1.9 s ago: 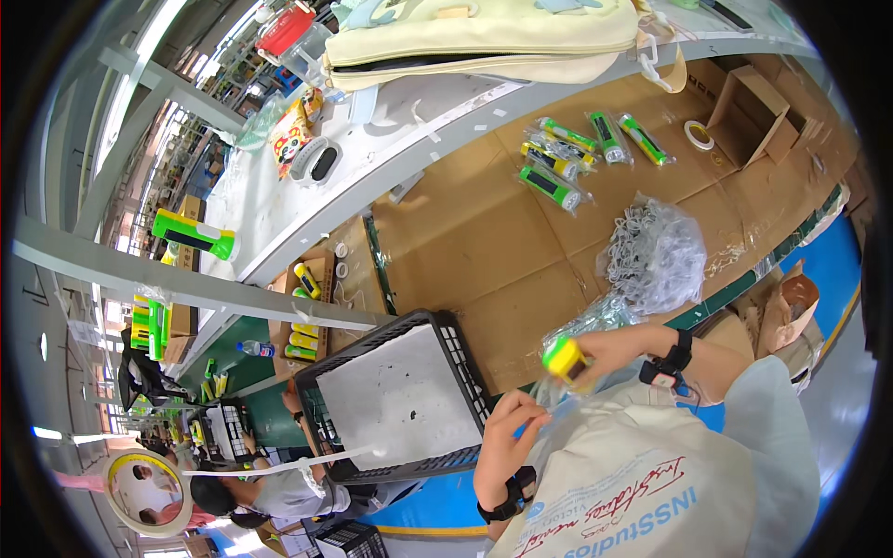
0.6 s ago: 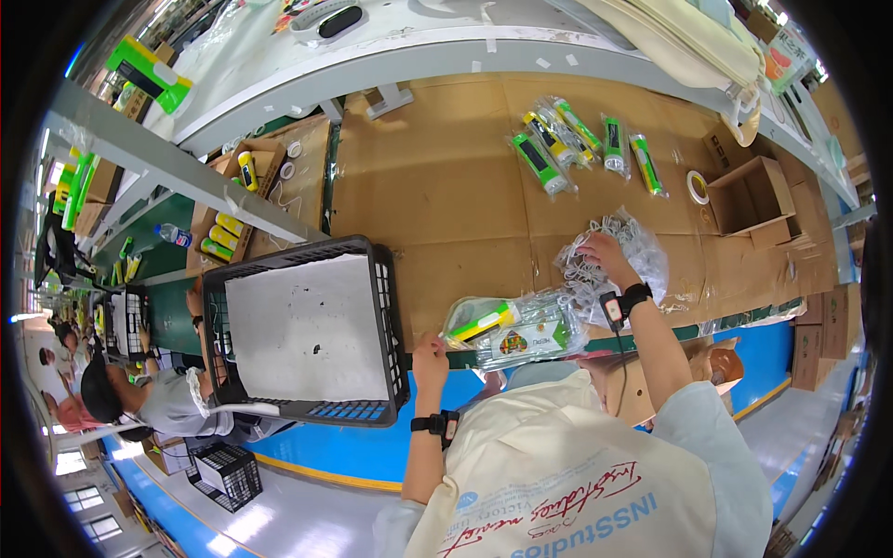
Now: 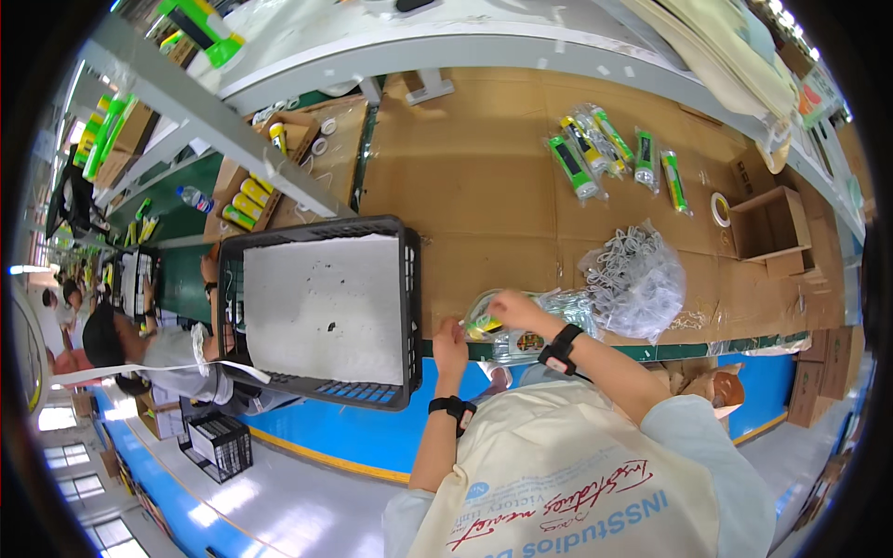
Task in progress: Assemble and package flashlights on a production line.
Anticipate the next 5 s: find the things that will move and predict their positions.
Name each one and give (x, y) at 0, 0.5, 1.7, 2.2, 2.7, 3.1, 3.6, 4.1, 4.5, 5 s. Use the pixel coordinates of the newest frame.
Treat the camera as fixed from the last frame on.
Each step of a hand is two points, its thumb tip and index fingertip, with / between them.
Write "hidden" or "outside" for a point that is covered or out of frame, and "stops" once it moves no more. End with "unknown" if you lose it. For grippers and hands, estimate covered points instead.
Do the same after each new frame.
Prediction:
yellow and green flashlight: (486, 326) (500, 302) (639, 322) (631, 278) (648, 209) (661, 204) stops
clear plastic bag: (486, 321) (505, 314) (638, 336) (630, 274) (647, 210) (662, 206) stops
left hand: (460, 330)/(457, 322) (485, 312)/(486, 307) (582, 295)/(586, 297) (539, 256)/(527, 253) (467, 297)/(449, 293) (485, 312)/(458, 301) (482, 305)/(452, 297) (459, 340)/(438, 338) (403, 452)/(396, 467) unknown
right hand: (490, 314)/(492, 312) (505, 308)/(512, 303) (615, 313)/(617, 309) (622, 271)/(620, 276) (645, 228)/(638, 228) (676, 264)/(685, 253) (676, 329)/(696, 324) (675, 324)/(695, 319) unknown

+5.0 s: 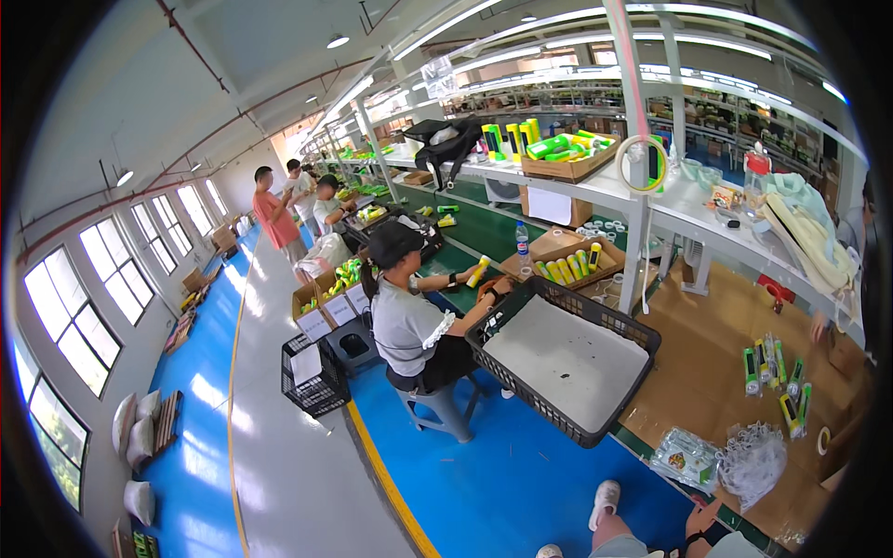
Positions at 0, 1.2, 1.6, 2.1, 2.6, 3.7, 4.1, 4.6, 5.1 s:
right hand: (700, 508)/(721, 496) (693, 505)/(709, 498) (702, 497)/(717, 491) (717, 508)/(730, 506) (654, 466)/(659, 475) (632, 443)/(644, 448) (632, 444)/(644, 447) (636, 439)/(648, 445) (628, 433)/(639, 437)

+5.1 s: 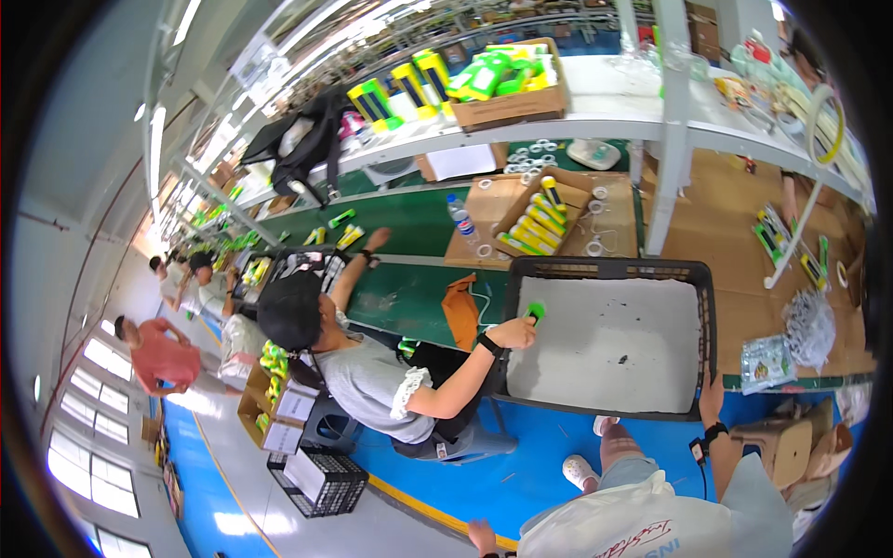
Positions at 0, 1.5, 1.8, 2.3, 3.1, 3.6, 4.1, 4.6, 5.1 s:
yellow and green flashlight: (533, 315) (638, 322) (636, 342) (645, 419) (701, 463) (715, 459) (716, 449) (706, 431) (671, 432)
roll of masking tape with loose strip: (825, 126) (844, 161) (799, 125) (802, 112) (831, 139) (814, 124) (804, 116) (794, 100) (761, 85)
left hand: (484, 520)/(479, 519) (636, 310)/(653, 312) (633, 322)/(650, 327) (644, 407)/(662, 404) (696, 462)/(709, 419) (733, 447)/(725, 407) (737, 433)/(719, 399) (719, 417)/(712, 393) (674, 437)/(662, 411)
right hand: (707, 372)/(714, 367) (774, 331)/(766, 302) (758, 339)/(760, 314) (759, 371)/(754, 364) (786, 481)/(723, 473) (762, 461)/(738, 461) (766, 462)/(737, 456) (764, 480)/(731, 418) (711, 423)/(731, 379)

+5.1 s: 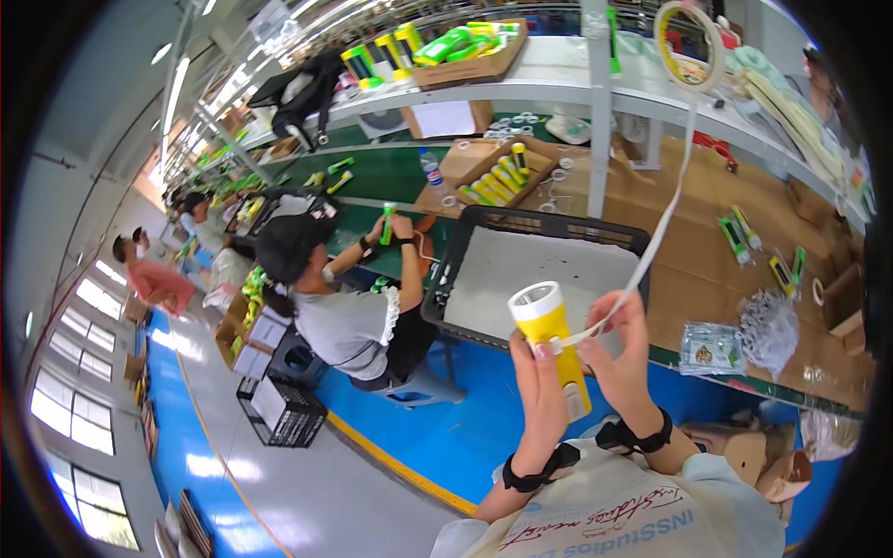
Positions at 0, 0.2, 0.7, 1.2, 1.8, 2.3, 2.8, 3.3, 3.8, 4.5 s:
yellow and green flashlight: (553, 352) (552, 351) (538, 357) (544, 358) (525, 341) (546, 354) (650, 362) (662, 330) (661, 329) (693, 310)
clear plastic bag: hidden hidden hidden hidden hidden hidden hidden hidden (701, 361) (716, 341)
roll of masking tape with loose strip: (688, 46) (701, 50) (685, 57) (701, 64) (685, 56) (706, 49) stops
left hand: (539, 343)/(539, 323) (537, 344)/(543, 324) (514, 348)/(532, 329) (550, 351)/(541, 330) (513, 317)/(532, 323) (526, 331)/(550, 330) (650, 342)/(645, 356) (664, 328)/(654, 328) (663, 349)/(645, 339) (716, 361)/(717, 358)
right hand: (582, 339)/(611, 301) (577, 335)/(584, 340) (597, 336)/(601, 337) (563, 356)/(581, 349) (591, 348)/(599, 347) (627, 349)/(613, 345) (714, 388)/(714, 364) (719, 379)/(715, 370) (714, 382)/(711, 376) (745, 341)/(745, 337)

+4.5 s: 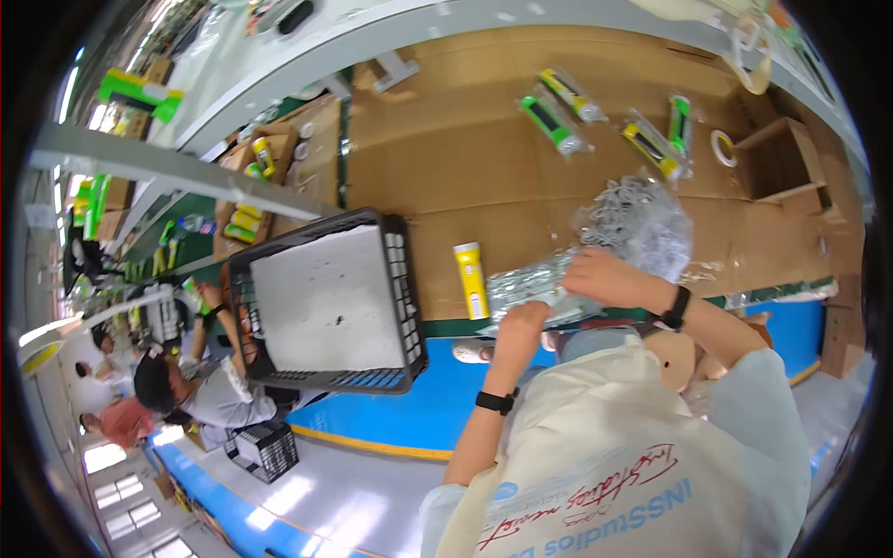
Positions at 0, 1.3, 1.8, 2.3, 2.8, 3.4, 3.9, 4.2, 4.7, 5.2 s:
yellow and green flashlight: (472, 280) (472, 280) (476, 278) (496, 220) (553, 294) (554, 269) (546, 264) (538, 264) (547, 274) (526, 275)
clear plastic bag: (537, 290) (530, 340) (475, 358) (499, 333) (541, 311) (547, 273) (542, 266) (535, 265) (545, 279) (526, 274)
small coiled white cable: hidden hidden hidden hidden hidden (609, 198) (608, 182) (540, 243) hidden hidden
left hand: (541, 318)/(543, 314) (509, 337)/(503, 333) (425, 376)/(425, 381) (467, 359)/(462, 360) (539, 324)/(530, 318) (522, 296)/(518, 283) (510, 287)/(506, 289) (514, 284)/(511, 284) (535, 272)/(535, 265) (477, 283)/(481, 272)
right hand: (576, 292)/(575, 286) (523, 331)/(514, 333) (480, 300)/(465, 291) (503, 217)/(482, 218) (565, 296)/(554, 285) (618, 203)/(605, 189) (617, 190)/(614, 185) (553, 248)/(550, 242) (546, 265)/(546, 255) (575, 252)/(576, 243)

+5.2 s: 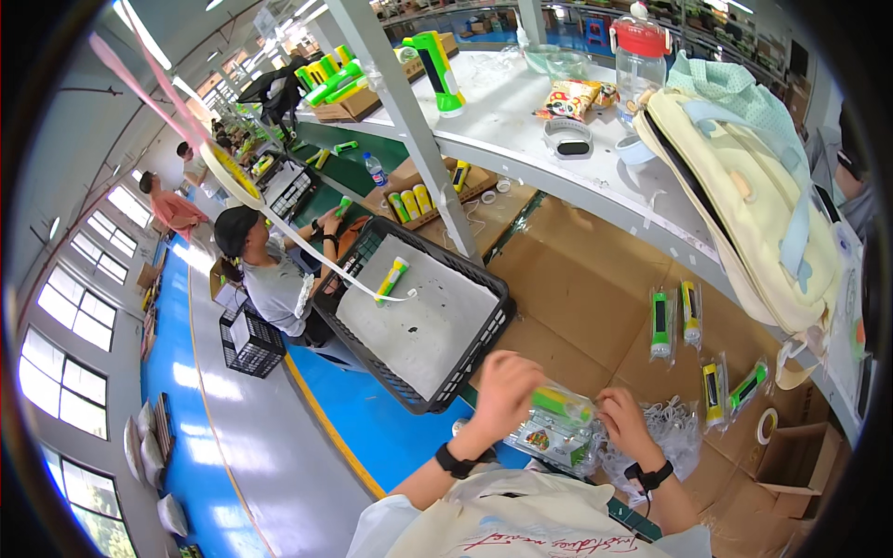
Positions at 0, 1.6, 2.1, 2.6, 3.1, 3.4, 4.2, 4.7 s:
yellow and green flashlight: (561, 405) (645, 313) stops
clear plastic bag: (561, 405) (645, 313) stops
yellow and green flashlight: (391, 280) (391, 280) (391, 280) (398, 282) (304, 303) (273, 312) stops
roll of masking tape with loose strip: (232, 173) (232, 173) (235, 176) (275, 155) hidden hidden hidden hidden
right hand: (601, 417)/(606, 411) (495, 346)/(501, 337) (469, 317)/(480, 299) (382, 357)/(373, 341) (339, 352)/(337, 345) (326, 358)/(323, 350) (303, 363)/(314, 345) (315, 341)/(318, 342)

